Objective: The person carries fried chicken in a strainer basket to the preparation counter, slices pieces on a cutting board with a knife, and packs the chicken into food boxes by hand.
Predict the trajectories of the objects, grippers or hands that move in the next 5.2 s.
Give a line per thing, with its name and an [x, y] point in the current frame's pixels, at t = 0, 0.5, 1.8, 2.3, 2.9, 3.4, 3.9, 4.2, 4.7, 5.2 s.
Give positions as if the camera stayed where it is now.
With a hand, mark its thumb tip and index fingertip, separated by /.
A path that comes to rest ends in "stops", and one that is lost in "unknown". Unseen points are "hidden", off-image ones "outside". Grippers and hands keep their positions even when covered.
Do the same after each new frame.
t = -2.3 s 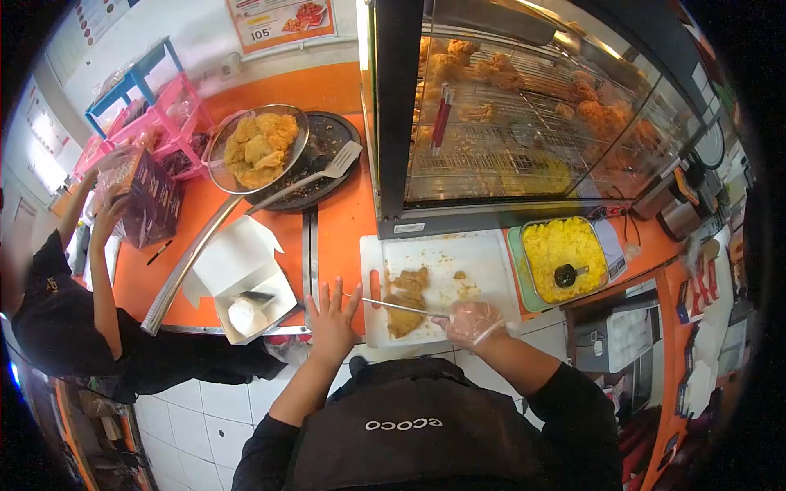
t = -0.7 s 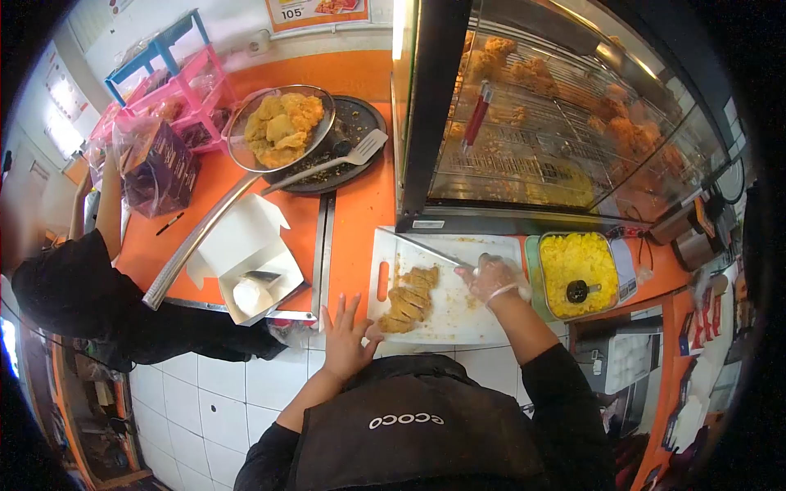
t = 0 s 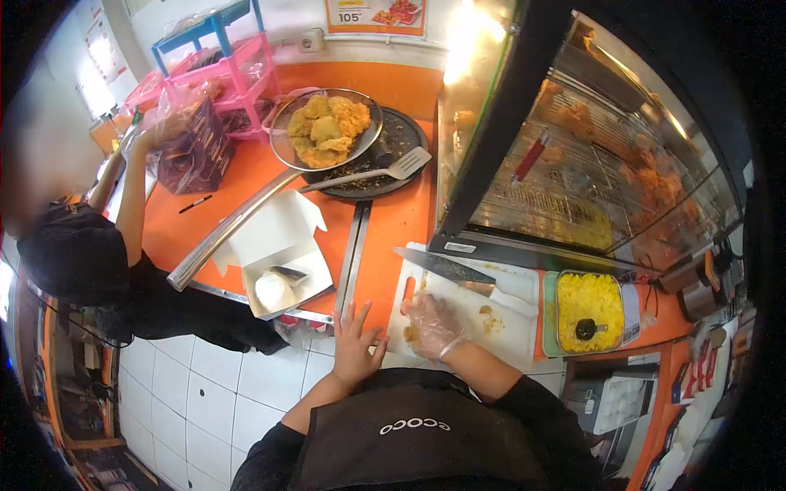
golden fried chicken cutlet: [414, 329] [420, 311] [300, 278] [308, 274] hidden hidden hidden hidden hidden hidden
orange Mang Katsu food box: hidden hidden hidden hidden [680, 385] [680, 385] [680, 385] [680, 381] [676, 397] [655, 408]
left hand: [384, 341]/[380, 332] [356, 341]/[352, 335] [263, 275]/[266, 271] [272, 278]/[267, 271] [593, 381]/[607, 373] [650, 404]/[650, 398] [682, 373]/[677, 371] [677, 376]/[675, 375] [674, 388]/[673, 387] [633, 417]/[638, 401]
right hand: [416, 338]/[408, 308] [428, 322]/[419, 288] [401, 295]/[404, 280] [505, 365]/[508, 358] [571, 454]/[582, 449] [585, 481]/[590, 483] [633, 463]/[634, 466] [632, 461]/[634, 463] [663, 434]/[664, 437] [649, 426]/[665, 416]

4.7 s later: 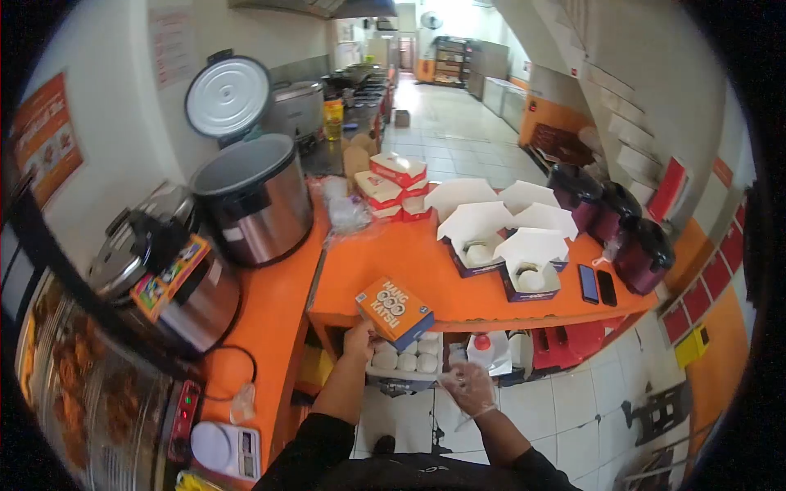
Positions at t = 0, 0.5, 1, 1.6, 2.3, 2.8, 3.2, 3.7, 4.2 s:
orange Mang Katsu food box: [394, 312] [363, 445] hidden hidden hidden hidden hidden hidden hidden
left hand: [373, 321]/[372, 324] [374, 465]/[357, 438] unknown
right hand: [442, 384]/[454, 364] [384, 480]/[385, 436] unknown

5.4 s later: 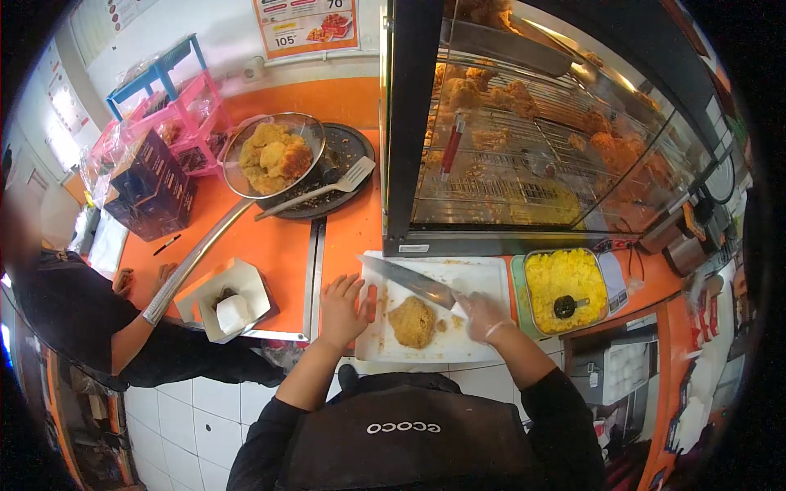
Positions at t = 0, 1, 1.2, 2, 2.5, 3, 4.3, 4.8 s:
kitchen knife with white handle: [430, 290] [434, 320] [445, 315] [420, 329] [412, 321] [409, 332] [404, 346] [398, 333]
round golden fried chicken cutlet: [413, 322] [413, 322] [404, 328] [393, 313] stops
left hand: [371, 303]/[366, 285] [362, 304]/[347, 315] [380, 323]/[366, 312] [372, 251]/[348, 233] [353, 249]/[327, 231] unknown
right hand: [472, 318]/[462, 297] [456, 350]/[470, 349] [461, 346]/[478, 347] [432, 334]/[456, 342] [428, 329]/[449, 331] [424, 336]/[442, 344] [424, 348]/[443, 354] [418, 341]/[434, 342]

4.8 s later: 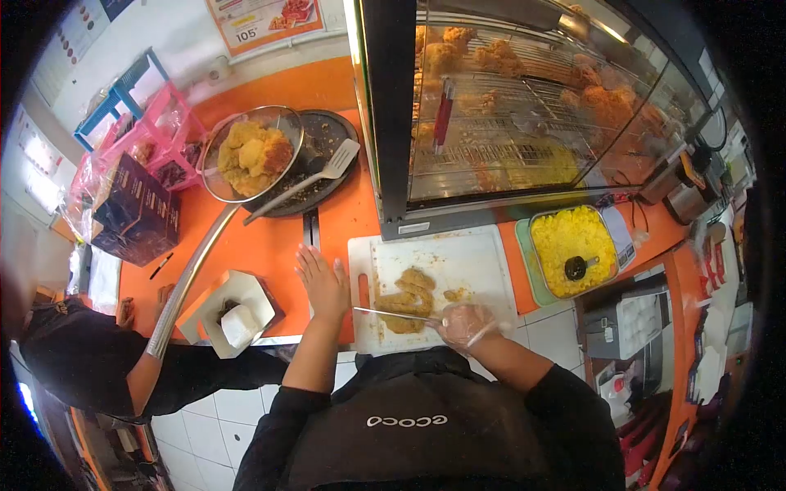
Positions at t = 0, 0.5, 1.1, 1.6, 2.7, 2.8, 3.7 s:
kitchen knife with white handle: [409, 317] [409, 327] [428, 255] [419, 257] stops
round golden fried chicken cutlet: [407, 302] [407, 302] [407, 302] [368, 316] [179, 336] [187, 332] hidden
right hand: [432, 325]/[448, 323] [427, 330]/[447, 332] [442, 284]/[466, 262] [397, 326]/[374, 297] [226, 333]/[209, 313] [231, 328]/[216, 312] [559, 385]/[562, 373]

